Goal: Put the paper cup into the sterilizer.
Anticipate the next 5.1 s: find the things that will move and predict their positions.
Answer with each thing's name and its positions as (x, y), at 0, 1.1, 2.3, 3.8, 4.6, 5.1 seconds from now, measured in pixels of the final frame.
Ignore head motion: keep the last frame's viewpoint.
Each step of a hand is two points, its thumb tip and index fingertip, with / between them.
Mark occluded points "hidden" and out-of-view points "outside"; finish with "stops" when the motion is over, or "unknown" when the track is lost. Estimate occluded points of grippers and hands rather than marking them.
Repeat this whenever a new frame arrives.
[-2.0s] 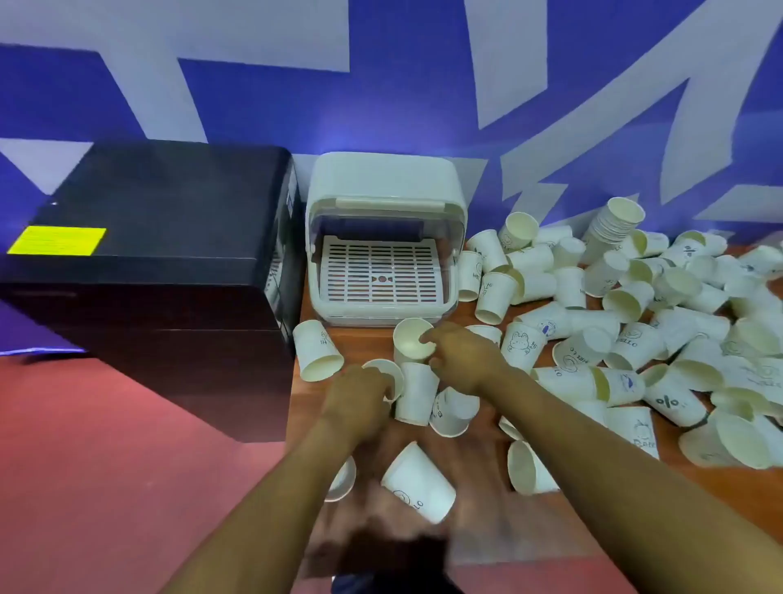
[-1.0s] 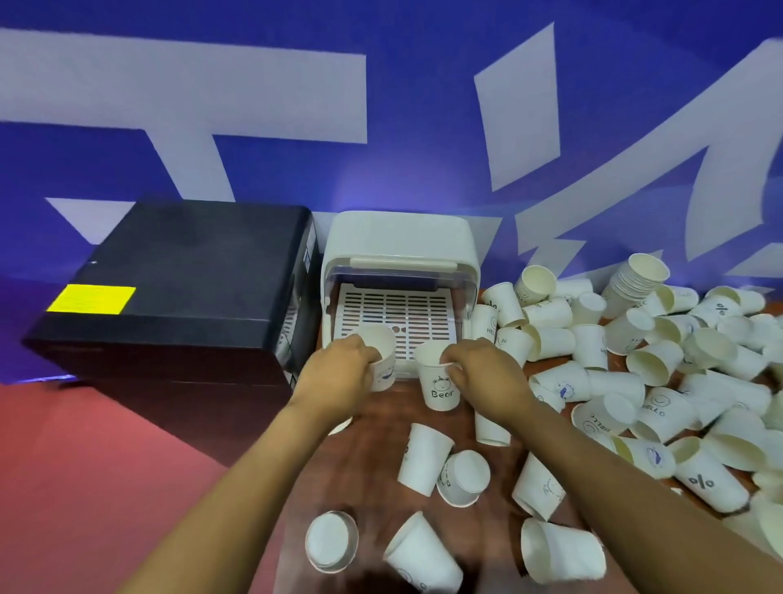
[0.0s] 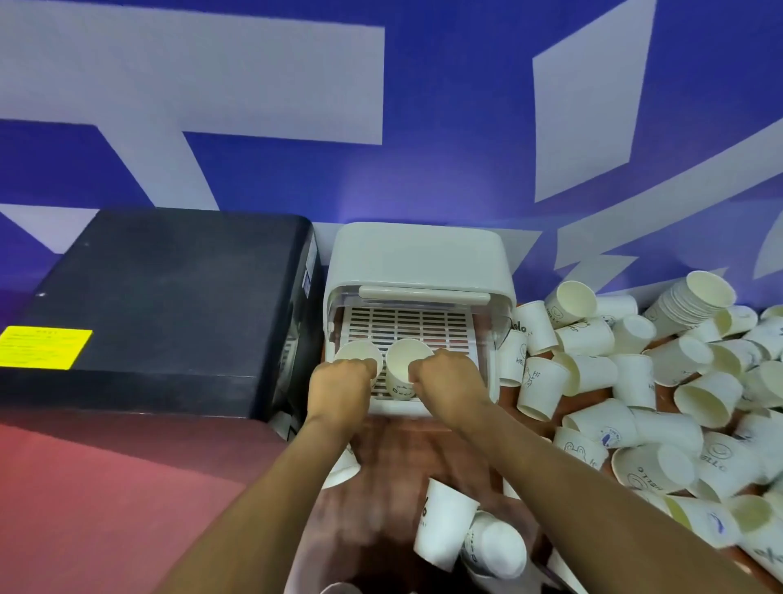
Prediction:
white paper cup: (445, 524) (445, 524) (465, 522) (371, 377) (361, 358) (372, 366)
white paper cup: (494, 546) (494, 546) (506, 550) (446, 404) (412, 364) (413, 376)
left hand: (348, 402)/(363, 395) (377, 457)/(381, 434) (486, 519)/(448, 467) (387, 412)/(361, 347) (368, 380)/(357, 325) (380, 399)/(372, 328)
right hand: (430, 376)/(417, 372) (479, 459)/(471, 452) (519, 576)/(501, 510) (433, 433)/(455, 360) (403, 384)/(422, 331) (401, 404)/(426, 342)

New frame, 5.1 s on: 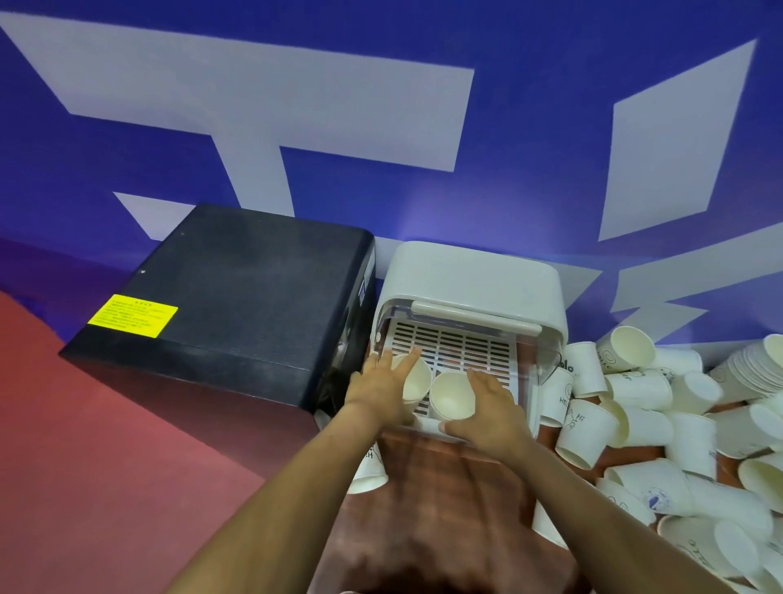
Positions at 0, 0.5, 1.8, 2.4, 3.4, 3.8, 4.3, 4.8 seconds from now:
white paper cup with blue logo: outside outside outside outside (406, 462) (416, 400) (417, 363) (410, 381)
white paper cup with smiley print: outside outside outside outside (503, 495) (500, 418) (472, 386) (454, 394)
left hand: (416, 414)/(418, 343) (424, 449)/(424, 378) outside/(359, 592) outside/(351, 587) (417, 489)/(399, 438) (434, 435)/(413, 369) (435, 388)/(412, 333) (422, 409)/(401, 354)
right hand: (437, 421)/(468, 365) (464, 498)/(474, 437) outside outside/(461, 574) (473, 530)/(516, 457) (476, 445)/(514, 381) (460, 410)/(490, 350) (450, 426)/(475, 370)

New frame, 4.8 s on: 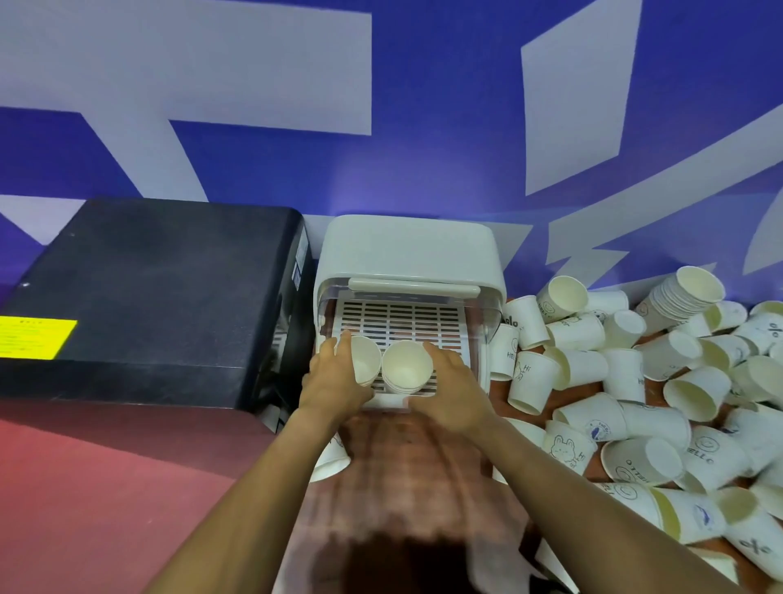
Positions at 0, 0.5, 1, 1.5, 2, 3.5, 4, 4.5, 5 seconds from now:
white paper cup with percent sign: (520, 447) (520, 447) (520, 447) (520, 447) (525, 453) (506, 476) (396, 436) (352, 350) (350, 341)
white paper cup with rabbit drawing: (568, 448) (568, 448) (568, 448) (568, 448) (565, 456) (558, 463) (469, 448) (415, 384) (410, 347)
left hand: (375, 387)/(349, 334) (390, 431)/(372, 365) (445, 505)/(441, 445) (496, 499)/(478, 454) (529, 459)/(518, 440) (516, 478)/(505, 472) (398, 446)/(399, 426) (342, 364)/(349, 348) (347, 354)/(346, 346)
right hand: (404, 399)/(424, 339) (471, 434)/(479, 386) (546, 553)/(558, 505) (588, 504)/(589, 460) (590, 461)/(580, 417) (597, 456)/(592, 460) (503, 443)/(499, 449) (443, 379)/(440, 380) (417, 357)/(417, 353)

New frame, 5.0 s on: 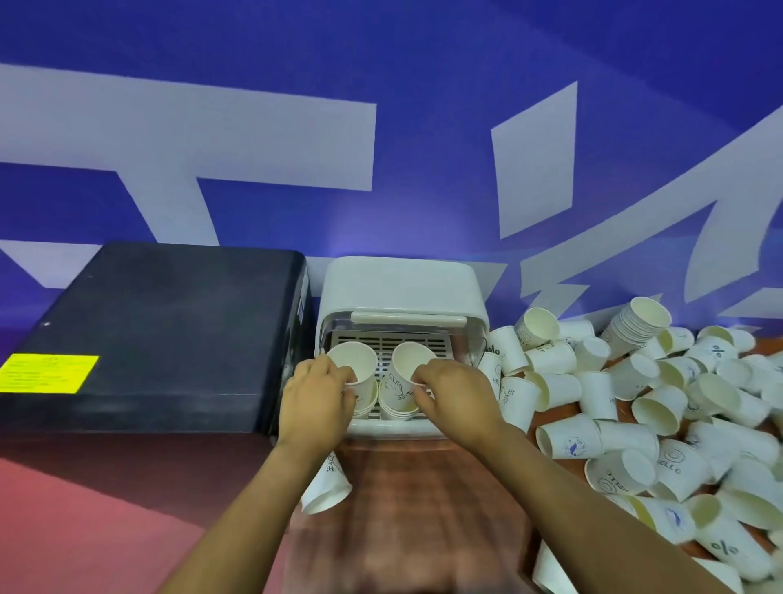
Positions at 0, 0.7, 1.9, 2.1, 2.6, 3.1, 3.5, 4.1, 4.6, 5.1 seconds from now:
white paper cup with percent sign: (352, 370) (353, 387) (358, 392) (358, 392) (358, 392) (358, 392) (358, 392) (358, 392) hidden hidden
white paper cup with rabbit drawing: (407, 374) (402, 390) (403, 392) (403, 392) (403, 392) (403, 392) (403, 392) (403, 392) (403, 392) hidden
white paper cup with rabbit drawing: (551, 570) (551, 570) (551, 570) (551, 570) (568, 557) (564, 536) (541, 513) (472, 467) (373, 392) (358, 375)
white paper cup with smiley print: (609, 523) (609, 523) (609, 523) (609, 523) (600, 522) (608, 513) (617, 488) (568, 447) (475, 405) (411, 386)
left hand: (351, 381)/(349, 375) (355, 414)/(359, 386) (515, 534)/(508, 505) (564, 545)/(547, 511) (598, 551)/(560, 512) (599, 548)/(554, 505) (573, 537)/(529, 478) (505, 483)/(456, 433) (401, 416)/(362, 362) (381, 394)/(344, 344)
right hand: (415, 381)/(414, 379) (412, 425)/(398, 397) (607, 528)/(602, 515) (632, 528)/(618, 496) (630, 535)/(597, 487) (635, 533)/(605, 479) (644, 519)/(625, 458) (588, 480)/(573, 414) (477, 433)/(473, 370) (404, 406)/(408, 357)

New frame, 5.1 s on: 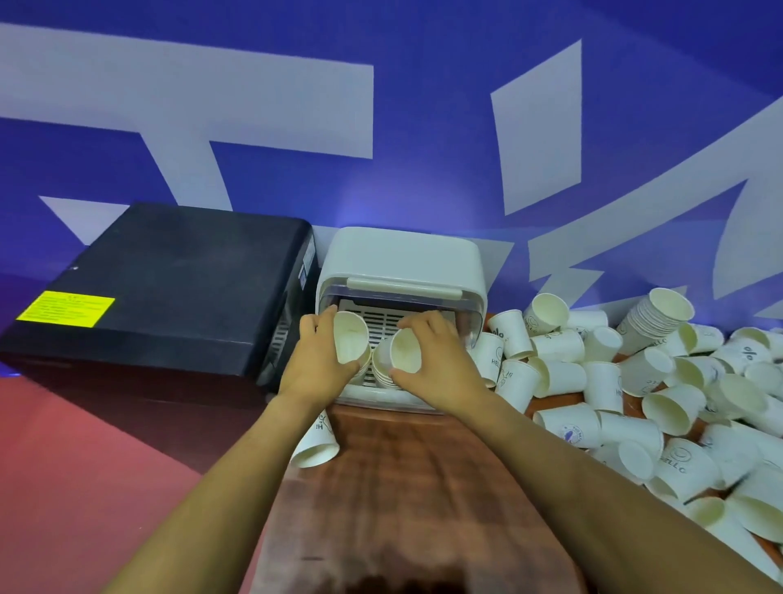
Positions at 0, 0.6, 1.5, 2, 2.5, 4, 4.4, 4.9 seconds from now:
white paper cup with blue logo: outside outside outside outside outside (338, 385) (344, 334) (351, 339)
white paper cup with hello print: (620, 585) (620, 585) (620, 585) (612, 584) outside (431, 409) (425, 348) (412, 347)
left hand: (368, 356)/(338, 307) (363, 375)/(339, 325) outside/(540, 573) outside outside (351, 405)/(336, 344) (359, 348)/(344, 299) (368, 350)/(350, 306)
right hand: (388, 369)/(398, 323) (388, 378)/(403, 327) (618, 547)/(626, 503) outside/(622, 541) outside/(644, 586) (416, 429)/(442, 363) (409, 371)/(433, 312) (392, 360)/(419, 310)

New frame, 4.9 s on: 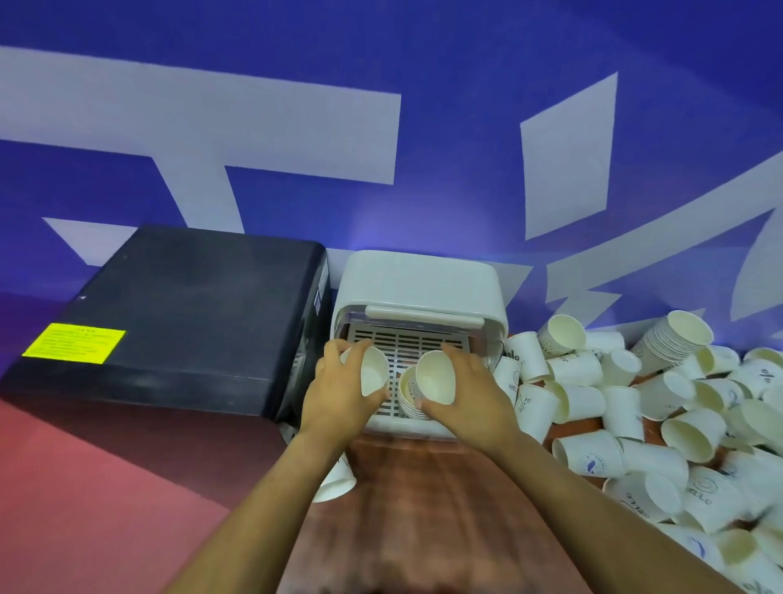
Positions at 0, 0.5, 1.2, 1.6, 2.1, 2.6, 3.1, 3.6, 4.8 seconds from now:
white paper cup with hello print: (433, 378) (419, 388) stops
white paper cup: (334, 480) (334, 480) (330, 461) (326, 450) (325, 448) (420, 492) (487, 477) (493, 473) (372, 362)
white paper cup: (535, 413) (535, 413) (535, 413) (535, 413) (535, 413) (535, 413) (530, 416) (536, 425) (441, 366)
left hand: (389, 382)/(370, 336) (393, 412)/(374, 353) (292, 541)/(335, 489) (328, 495)/(368, 465) (329, 487)/(364, 453) (436, 520)/(428, 453) (517, 502)/(485, 444) (523, 488)/(484, 428) (391, 381)/(358, 322)
right hand: (415, 394)/(440, 340) (401, 410)/(436, 357) (435, 440)/(455, 393) (472, 480)/(492, 434) (483, 482)/(503, 434) (535, 451)/(548, 411) (537, 414)/(538, 379) (553, 415)/(545, 406) (459, 389)/(457, 379)

